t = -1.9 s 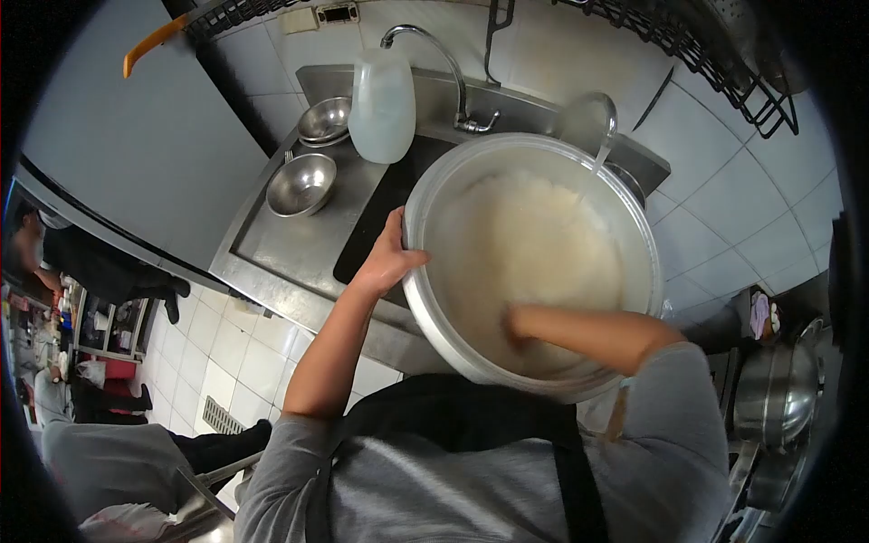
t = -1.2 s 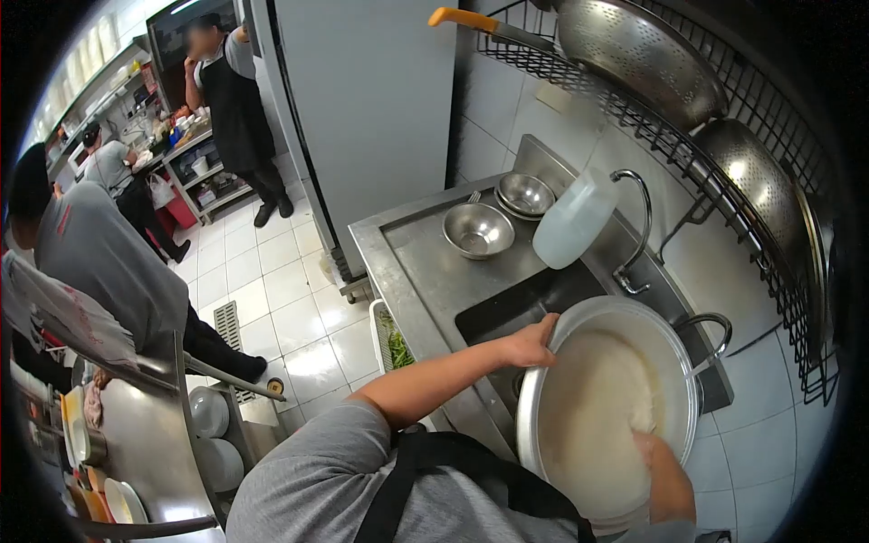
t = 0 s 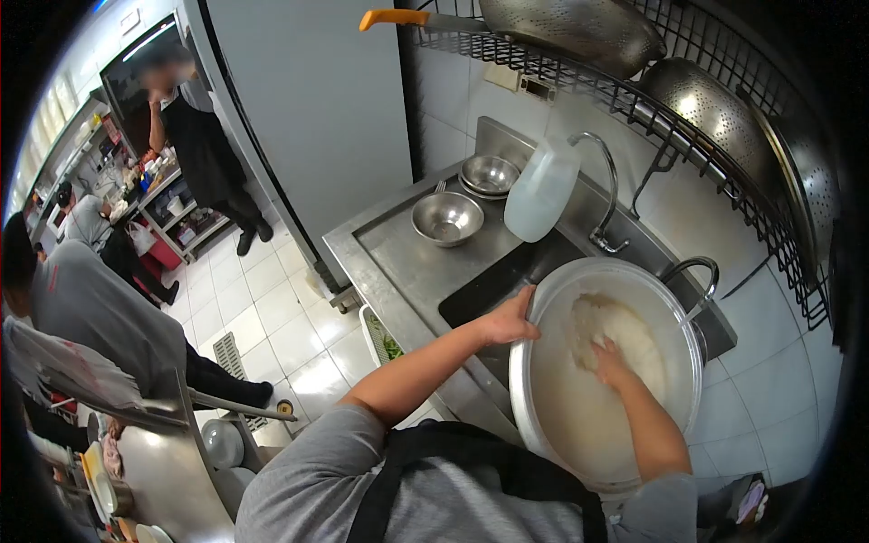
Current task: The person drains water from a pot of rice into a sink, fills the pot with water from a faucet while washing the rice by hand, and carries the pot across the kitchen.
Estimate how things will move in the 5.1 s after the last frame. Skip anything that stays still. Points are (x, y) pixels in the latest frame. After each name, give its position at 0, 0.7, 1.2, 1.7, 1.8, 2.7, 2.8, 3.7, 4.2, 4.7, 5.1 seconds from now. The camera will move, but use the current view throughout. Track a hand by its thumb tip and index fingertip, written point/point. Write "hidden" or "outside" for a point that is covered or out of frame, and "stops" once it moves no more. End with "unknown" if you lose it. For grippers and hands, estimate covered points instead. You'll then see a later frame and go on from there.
right hand: (587, 372)/(594, 343) (544, 384)/(555, 370) (631, 377)/(633, 388) (582, 366)/(562, 366) (603, 346)/(588, 344) (605, 445)/(605, 422) (591, 451)/(595, 440) (634, 363)/(632, 379) (594, 362)/(569, 364) (591, 333)/(603, 327) (598, 429)/(594, 400)

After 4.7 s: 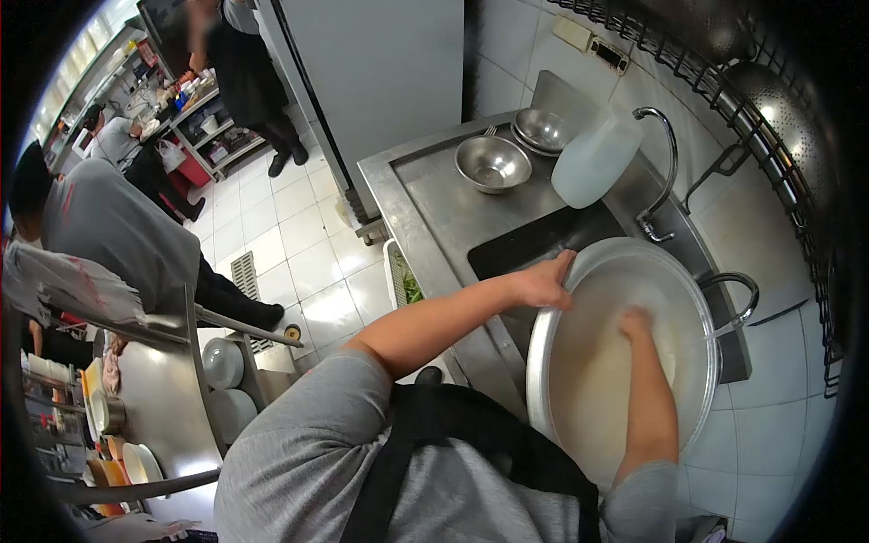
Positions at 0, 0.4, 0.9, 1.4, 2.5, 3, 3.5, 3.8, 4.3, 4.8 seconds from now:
large metal pot of rice: (622, 362) (623, 374) (624, 371) (632, 376) (492, 265) (491, 263) (496, 264) (499, 266) (500, 265) (515, 267)
left hand: (569, 306)/(573, 257) (568, 305)/(573, 254) (569, 305)/(572, 258) (579, 305)/(586, 278) (393, 130)/(406, 112) (399, 126)/(409, 106) (420, 121)/(428, 102) (427, 121)/(435, 100) (445, 123)/(450, 102) (466, 123)/(468, 98)
right hand: (616, 319)/(629, 315) (601, 421)/(605, 390) (686, 326)/(679, 322) (712, 406)/(718, 408) (613, 298)/(597, 299) (603, 299)/(589, 305) (597, 307)/(586, 308) (605, 306)/(591, 305) (604, 309)/(588, 306) (611, 313)/(591, 304)

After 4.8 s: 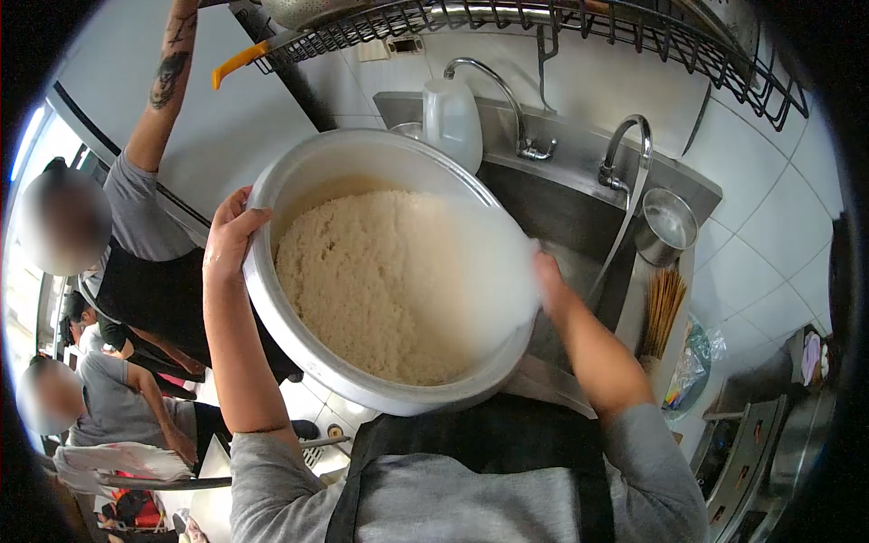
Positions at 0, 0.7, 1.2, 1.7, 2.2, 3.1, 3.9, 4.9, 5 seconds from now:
large metal pot of rice: (391, 270) (392, 271) (391, 269) (393, 266) (395, 268) (396, 273) (402, 270) (572, 291) (575, 291)
left hand: (265, 211)/(267, 189) (270, 204)/(273, 182) (276, 199)/(275, 181) (280, 195)/(279, 174) (277, 195)/(279, 173) (280, 194)/(284, 171) (295, 186)/(298, 163) (478, 229)/(473, 216) (484, 231)/(478, 217)
right hand: (527, 246)/(507, 251) (525, 258)/(514, 263) (515, 262)/(508, 266) (522, 259)/(511, 262) (536, 258)/(518, 265) (524, 261)/(508, 264) (536, 266)/(519, 263) (743, 303)/(713, 299) (741, 302)/(713, 299)

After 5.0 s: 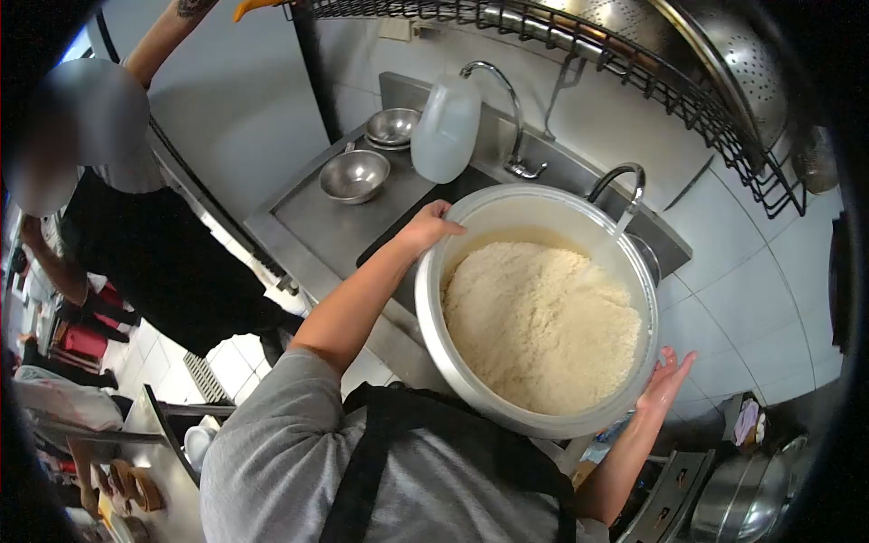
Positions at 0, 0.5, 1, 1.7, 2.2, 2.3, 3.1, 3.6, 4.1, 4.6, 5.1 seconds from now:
left hand: (463, 234)/(458, 219) (451, 246)/(449, 222) (235, 138)/(250, 141) (414, 204)/(454, 231) (69, 441)/(78, 421) unknown
right hand: (691, 355)/(664, 347) (627, 241)/(633, 241) (632, 232)/(640, 248) (631, 233)/(639, 246) (630, 231)/(637, 246) (631, 231)/(636, 244) (646, 235)/(641, 249) (656, 235)/(639, 243) (649, 234)/(635, 244) stops

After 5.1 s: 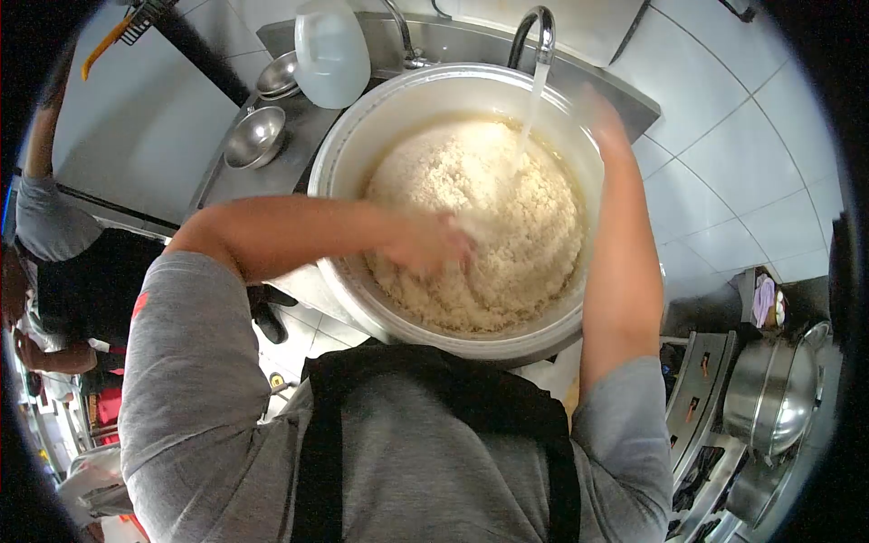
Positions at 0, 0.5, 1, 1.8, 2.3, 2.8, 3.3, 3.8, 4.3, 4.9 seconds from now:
left hand: (421, 277)/(449, 276) (550, 245)/(571, 222) (503, 240)/(533, 216) (480, 319)/(506, 321) (385, 217)/(411, 190) (541, 201)/(542, 166) (425, 224)/(453, 225) (495, 136)/(498, 131) (393, 290)/(398, 291) (491, 295)/(532, 298)
right hand: (587, 85)/(581, 100) (584, 88)/(588, 99) (581, 88)/(589, 101) (575, 91)/(585, 100) (572, 92)/(582, 100) (570, 94)/(582, 105) (570, 96)/(583, 104) (566, 102)/(580, 104) stops

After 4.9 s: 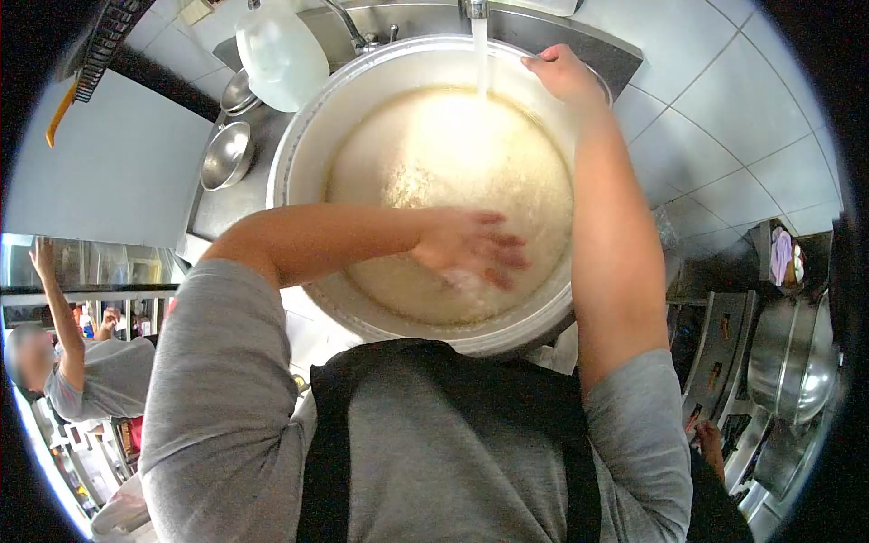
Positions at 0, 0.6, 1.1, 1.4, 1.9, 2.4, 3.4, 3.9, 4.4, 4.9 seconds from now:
left hand: (469, 283)/(514, 283) (422, 177)/(430, 135) (517, 273)/(556, 241) (343, 264)/(404, 256) (480, 211)/(485, 168) (475, 143)/(499, 129) (584, 207)/(580, 200) (538, 146)/(516, 117) (492, 191)/(504, 151) (462, 130)/(451, 99)

